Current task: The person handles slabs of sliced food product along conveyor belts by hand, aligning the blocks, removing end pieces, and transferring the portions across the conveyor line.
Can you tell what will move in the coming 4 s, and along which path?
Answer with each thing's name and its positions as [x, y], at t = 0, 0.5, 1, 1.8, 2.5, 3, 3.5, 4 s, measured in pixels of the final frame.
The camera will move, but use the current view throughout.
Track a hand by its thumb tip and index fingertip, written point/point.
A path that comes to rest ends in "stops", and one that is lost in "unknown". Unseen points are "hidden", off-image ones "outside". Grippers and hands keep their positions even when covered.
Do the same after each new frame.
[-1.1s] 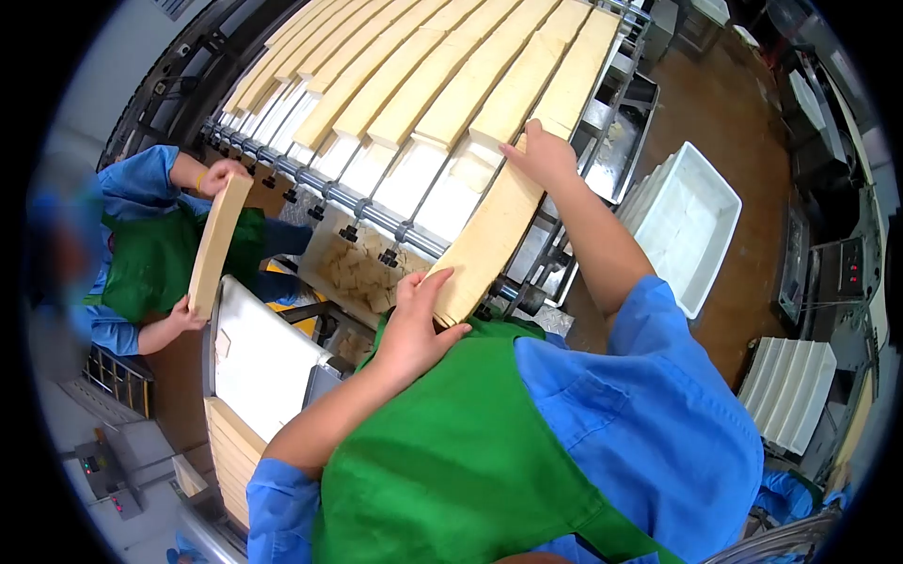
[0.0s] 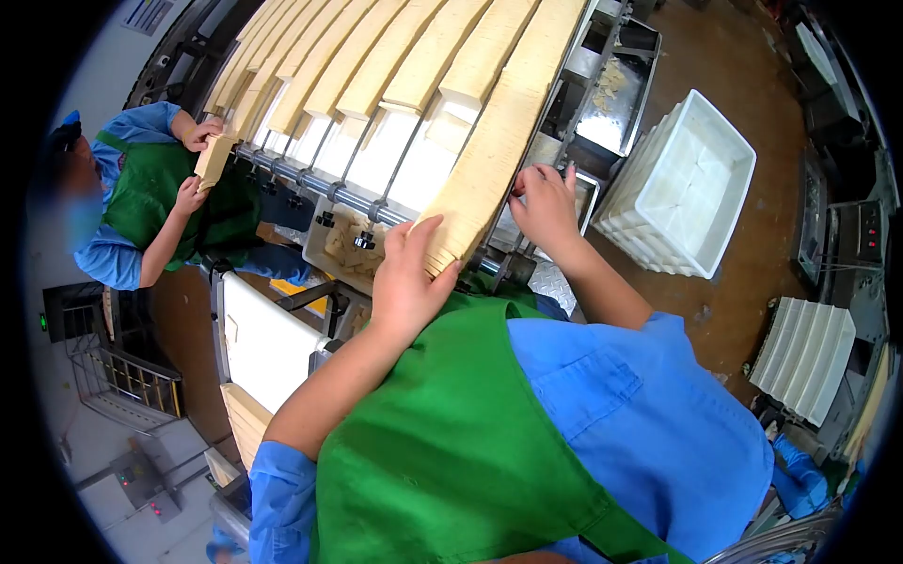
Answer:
long pale yellow sliced slab: [474, 195] [469, 192] [472, 188] [473, 183] [443, 208] [422, 203] [436, 183] [436, 183]
pale square end slice: hidden hidden hidden [468, 235] [337, 277] [281, 356] [289, 391] [295, 385]
left hand: [449, 267]/[432, 220] [450, 266]/[433, 221] [451, 261]/[433, 215] [426, 281]/[399, 221] [332, 296]/[288, 256] [301, 377]/[294, 361] [306, 402]/[300, 390] [314, 399]/[311, 390]
right hand: [516, 200]/[519, 189] [513, 207]/[515, 194] [528, 214]/[532, 199] [500, 239]/[492, 211] [438, 277]/[446, 276] [428, 270]/[410, 246] [432, 265]/[401, 246] [428, 267]/[396, 252]

